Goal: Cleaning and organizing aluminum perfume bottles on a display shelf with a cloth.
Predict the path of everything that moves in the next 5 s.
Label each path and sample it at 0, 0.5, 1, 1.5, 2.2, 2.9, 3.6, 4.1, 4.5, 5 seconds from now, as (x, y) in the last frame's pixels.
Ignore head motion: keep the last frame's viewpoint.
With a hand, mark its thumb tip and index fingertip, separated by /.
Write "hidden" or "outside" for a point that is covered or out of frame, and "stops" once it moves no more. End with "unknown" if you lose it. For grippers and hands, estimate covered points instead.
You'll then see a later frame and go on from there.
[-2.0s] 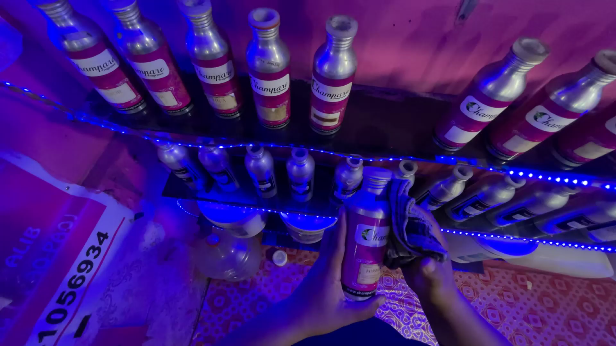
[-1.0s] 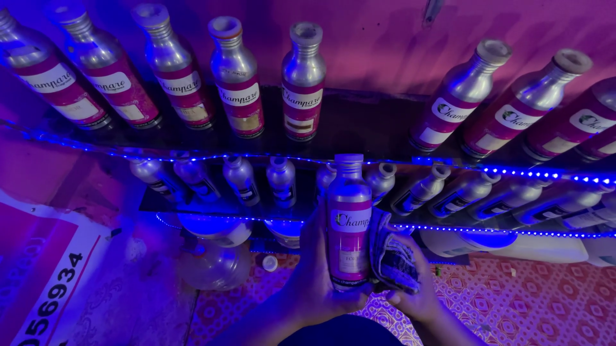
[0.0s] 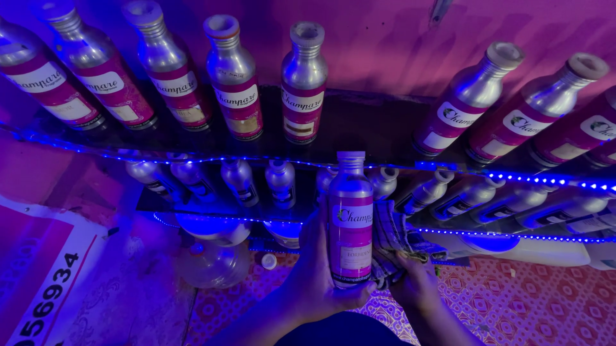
aluminum perfume bottle with magenta label: (351, 223) (356, 209) (327, 210) (352, 235) (355, 239) (327, 215) (329, 226) (350, 242) (305, 219) (340, 239)
striped cleaning cloth: (397, 245) (389, 246) (356, 286) (379, 257) (383, 237) (340, 284) (356, 274) (382, 254) (342, 289) (369, 269)
left hand: (372, 289)/(319, 200) (351, 257)/(314, 199) (308, 222)/(322, 203) (333, 249)/(345, 229) (344, 255)/(344, 222) (317, 237)/(313, 206) (312, 246)/(320, 216) (340, 263)/(341, 232) (294, 238)/(297, 209) (327, 256)/(328, 225)
right hand: (402, 254)/(390, 229) (389, 256)/(390, 245) (363, 307)/(349, 271) (365, 264)/(378, 230) (372, 245)/(382, 211) (346, 294)/(338, 269) (351, 284)/(356, 252) (367, 256)/(378, 226) (348, 303)/(336, 270) (359, 273)/(366, 242)

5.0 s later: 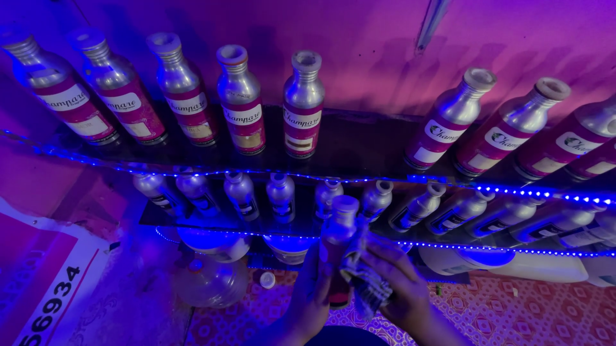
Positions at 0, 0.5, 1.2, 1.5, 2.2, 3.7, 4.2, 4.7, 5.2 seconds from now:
aluminum perfume bottle with magenta label: (339, 250) (345, 254) (339, 254) (317, 239) (337, 249) (350, 271) (365, 274) (346, 257) (334, 250)
striped cleaning cloth: (367, 279) (375, 273) (367, 270) (349, 310) (365, 286) (396, 271) (399, 267) (374, 275) (349, 255)
left hand: (326, 266)/(327, 237) (339, 273)/(341, 240) (338, 276)/(329, 237) (309, 259)/(305, 229) (327, 272)/(328, 234) (331, 261)/(351, 253) (364, 288)/(357, 254) (346, 265)/(341, 241) (354, 279)/(342, 241)
right hand: (357, 283)/(363, 252) (362, 276)/(370, 245) (357, 279)/(366, 249) (352, 320)/(345, 287) (360, 296)/(358, 262) (420, 272)/(405, 255) (399, 277)/(393, 246) (364, 288)/(368, 260) (368, 328)/(356, 247)

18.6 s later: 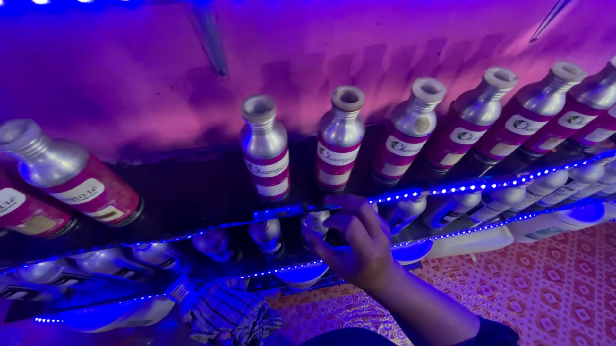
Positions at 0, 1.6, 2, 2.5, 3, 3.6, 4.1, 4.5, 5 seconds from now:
aluminum perfume bottle with magenta label: hidden (278, 299) (241, 299) (200, 261) (222, 165) (232, 166) (216, 269) (205, 283) (218, 308)
striped cleaning cloth: hidden (302, 310) (276, 328) (272, 335) (245, 276) (248, 277) (242, 315) (249, 312) (250, 320)
right hand: (308, 228)/(328, 220) (304, 296)/(291, 268) (276, 334)/(278, 282) (268, 334)/(255, 286) (243, 282)/(239, 218) (241, 280)/(243, 216) outside/(253, 286) (245, 338)/(238, 288) (245, 340)/(235, 304)

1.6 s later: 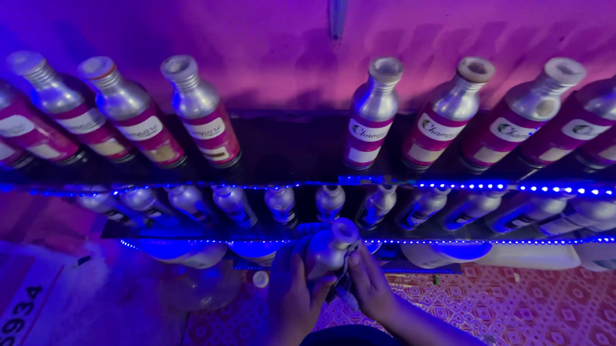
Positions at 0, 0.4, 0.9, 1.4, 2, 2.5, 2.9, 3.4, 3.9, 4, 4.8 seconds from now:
aluminum perfume bottle with magenta label: (327, 258) (300, 247) (280, 200) (304, 121) (309, 126) (288, 212) (271, 226) (280, 250) (270, 259) (265, 255) (247, 236)
striped cleaning cloth: (346, 274) (325, 280) (330, 279) (311, 224) (311, 227) (306, 257) (306, 259) (308, 265) (306, 263) (297, 264) (276, 282)
left hand: (339, 273)/(309, 236) (294, 265)/(290, 230) (283, 232)/(279, 170) (311, 150)/(296, 106) (309, 150)/(299, 114) (276, 233)/(292, 189) (274, 247)/(271, 209) (287, 272)/(275, 232) (265, 275)/(273, 234) (256, 271)/(267, 230) (225, 250)/(249, 219)
right hand: (351, 261)/(340, 234) (325, 285)/(333, 240) (323, 280)/(322, 233) (307, 230)/(315, 171) (304, 229)/(315, 172) (296, 286)/(321, 233) (297, 282)/(301, 235) (300, 282)/(297, 247) (300, 277)/(302, 238) (294, 285)/(295, 246) (284, 308)/(275, 269)

